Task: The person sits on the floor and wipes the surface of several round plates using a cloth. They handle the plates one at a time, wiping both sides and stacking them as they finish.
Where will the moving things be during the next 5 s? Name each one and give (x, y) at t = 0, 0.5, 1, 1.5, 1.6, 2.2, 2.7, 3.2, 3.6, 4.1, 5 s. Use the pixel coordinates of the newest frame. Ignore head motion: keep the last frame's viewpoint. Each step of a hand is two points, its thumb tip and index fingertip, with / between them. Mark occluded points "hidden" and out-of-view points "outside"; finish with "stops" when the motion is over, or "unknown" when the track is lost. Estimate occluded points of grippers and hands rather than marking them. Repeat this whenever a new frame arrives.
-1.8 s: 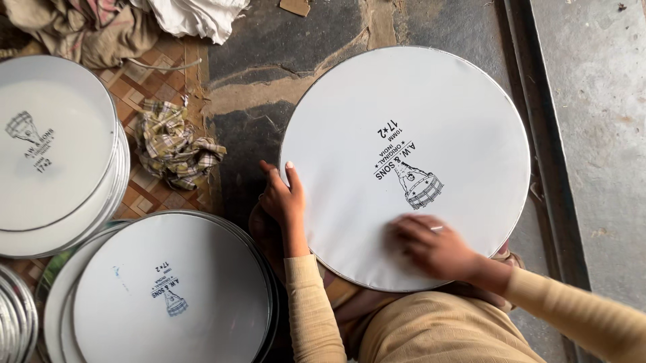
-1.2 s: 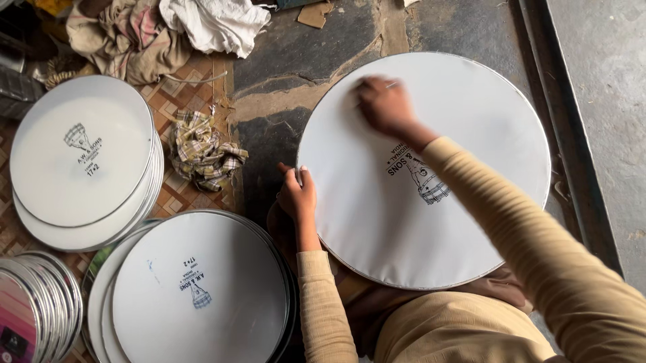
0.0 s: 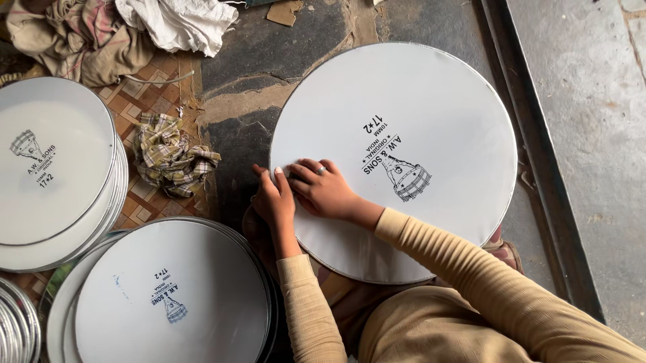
white round drumhead with black A.W. & Sons logo: (394, 162) (393, 167) (396, 161) (397, 166) (395, 166) (178, 202) (59, 228) outside stops
white round drumhead with blue logo: (173, 299) (173, 299) (173, 299) (173, 299) (173, 299) (173, 299) (173, 299) (173, 299) (173, 299) (157, 339) (142, 319)
small dark gray cloth: (292, 178) (428, 133) (357, 179) (381, 170) (392, 201) (441, 176) (436, 173) (441, 173) (441, 161) (434, 162) (435, 173)
left hand: (279, 170)/(273, 172) (287, 173)/(271, 175) (284, 172)/(275, 172) (285, 173)/(274, 174) (287, 176)/(274, 175) (149, 313)/(144, 299) (127, 249)/(139, 243) (124, 242)/(86, 252) (241, 362)/outside (243, 353)/outside (233, 329)/(227, 323)
right hand: (298, 198)/(289, 182) (426, 148)/(423, 131) (367, 199)/(353, 185) (384, 186)/(376, 165) (399, 215)/(388, 193) (448, 186)/(437, 171) (442, 186)/(436, 175) (446, 181)/(440, 174) (449, 174)/(443, 167) (440, 176)/(435, 167) (436, 181)/(433, 171)

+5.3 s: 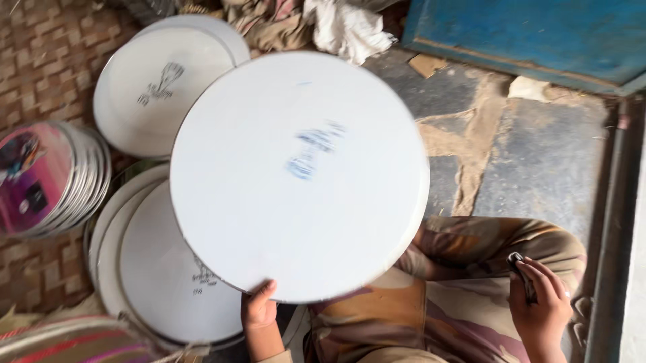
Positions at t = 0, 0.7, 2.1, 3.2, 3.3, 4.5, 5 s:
white round drumhead with blue logo: (299, 177) (421, 189) (413, 185) (418, 175) (421, 174) (415, 165) (411, 157)
small dark gray cloth: (522, 272) (361, 260) (335, 124) (498, 174) (495, 154) (319, 227) (355, 275)
left hand: (273, 281)/(263, 258) (302, 183)/(301, 178) (297, 194)/(300, 182) (309, 180)/(306, 175) (312, 177)/(308, 170) (277, 187)/(303, 167) (284, 181)/(307, 164)
right hand: (515, 273)/(520, 265) (373, 276)/(356, 263) (343, 138)/(330, 127) (511, 188)/(514, 174) (492, 174)/(493, 151) (334, 232)/(317, 218) (376, 289)/(357, 278)

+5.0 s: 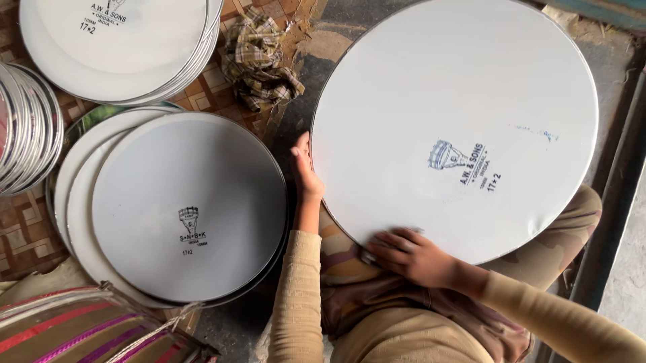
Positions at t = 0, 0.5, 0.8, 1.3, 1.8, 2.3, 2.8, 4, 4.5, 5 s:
white round drumhead with blue logo: (453, 131) (452, 142) (461, 142) (453, 106) (595, 173) (546, 166) (471, 172) (458, 170) (463, 155) (463, 168)
small dark gray cloth: (371, 252) (547, 46) (334, 157) (532, 222) (574, 241) (602, 279) (506, 204) (569, 121) (407, 253) (402, 158)
left hand: (292, 153)/(315, 131) (325, 141)/(322, 140) (313, 149)/(319, 134) (314, 141)/(308, 147) (541, 311)/(537, 305) (379, 168)/(341, 147) (334, 158)/(329, 166) (321, 178)/(333, 158) (322, 166)/(334, 158) (332, 165)/(333, 159)
right hand: (394, 265)/(375, 255) (549, 69)/(545, 55) (358, 168)/(343, 151) (544, 234)/(540, 225) (616, 259)/(627, 245) (608, 285)/(598, 263) (514, 225)/(516, 200) (561, 137)/(569, 117) (425, 267)/(407, 254) (417, 170)/(418, 145)

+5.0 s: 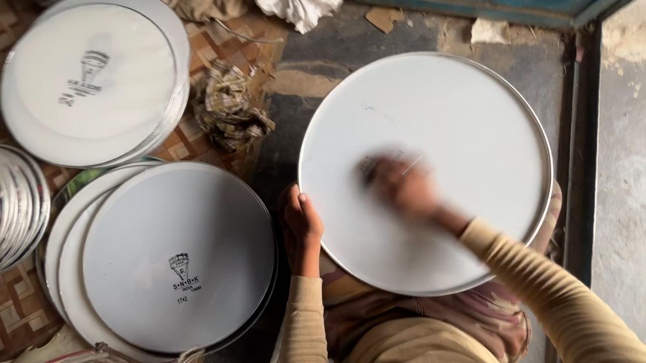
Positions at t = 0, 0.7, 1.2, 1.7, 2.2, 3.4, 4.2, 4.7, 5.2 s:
white round drumhead with blue logo: (426, 173) (414, 147) (427, 146) (434, 154) (442, 159) (124, 92) (86, 93) (74, 79) (74, 79)
small dark gray cloth: (371, 171) (329, 211) (505, 209) (423, 49) (372, 68) (495, 198) (482, 197) (477, 187) (477, 188)
left hand: (303, 191)/(305, 185) (297, 197)/(292, 181) (314, 182)/(309, 184) (321, 180)/(309, 178) (317, 180)/(310, 180) (103, 189)/(111, 203) (127, 154)/(86, 135) (199, 251)/(172, 264) (234, 307)/(227, 322)
right hand: (387, 181)/(384, 158) (334, 240)/(318, 225) (515, 211)/(498, 217) (431, 65)/(430, 42) (381, 78)/(373, 55) (500, 217)/(496, 200) (489, 211)/(482, 195) (485, 204)/(477, 192) (486, 202)/(478, 190)

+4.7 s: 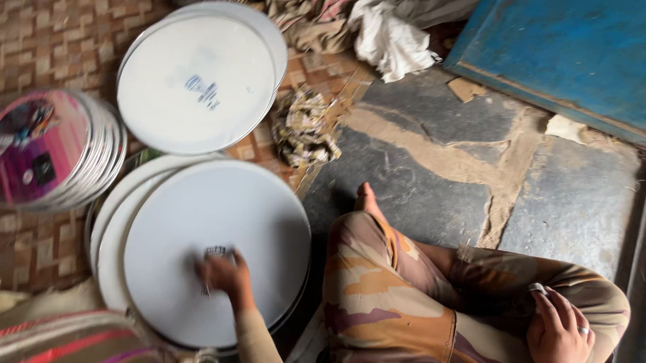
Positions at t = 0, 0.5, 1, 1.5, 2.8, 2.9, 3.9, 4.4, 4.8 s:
white round drumhead with SNBK logo: (217, 253) (217, 253) (228, 236) (232, 218) (280, 267) (310, 273) (446, 263) (477, 260) (474, 262)
small dark gray cloth: (537, 291) (537, 292) (532, 286) (529, 285) (527, 286) (528, 286) (437, 318) (418, 213) (358, 218)
left hand: (235, 252)/(208, 255) (246, 319)/(233, 331) (224, 288)/(214, 312) (231, 271)/(205, 310) (310, 269)/(300, 256) (342, 281)/(333, 264) (332, 216)/(311, 216) (338, 224)/(332, 212) (332, 231)/(331, 214)
right hand: (541, 313)/(536, 297) (543, 311)/(537, 295) (537, 307)/(533, 295) (535, 305)/(532, 292) (530, 305)/(528, 293) (530, 305)/(529, 293) (443, 331)/(433, 315) (427, 226)/(416, 210) (375, 227)/(367, 207)

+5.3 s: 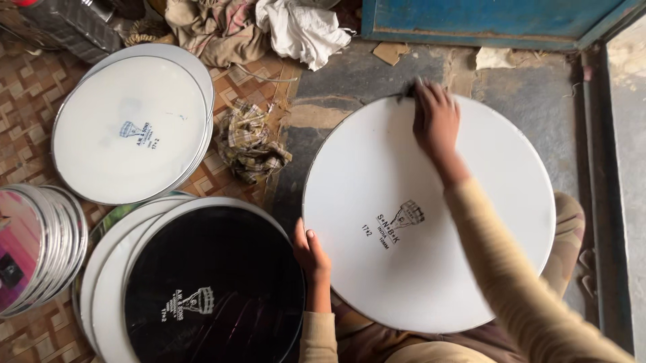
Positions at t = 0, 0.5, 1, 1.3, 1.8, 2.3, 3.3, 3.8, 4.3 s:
white round drumhead with SNBK logo: (428, 213) (429, 208) (431, 209) (427, 210) (421, 210) (401, 119) (452, 205) (434, 207) (441, 209)
small dark gray cloth: (412, 90) (437, 173) (405, 303) (530, 173) (467, 303) (569, 260) (567, 314) (559, 220) (433, 146)
left hand: (311, 233)/(304, 218) (316, 224)/(305, 216) (320, 220)/(307, 213) (321, 221)/(306, 215) (317, 217)/(311, 225) (423, 253)/(416, 257) (313, 209)/(325, 218) (319, 215)/(325, 226) (325, 214)/(328, 231)
right hand: (417, 113)/(405, 100) (458, 192)/(442, 175) (429, 307)/(410, 293) (537, 199)/(527, 183) (480, 327)/(467, 302) (598, 253)/(583, 230) (564, 267)/(576, 271) (561, 240)/(548, 230) (443, 168)/(432, 150)

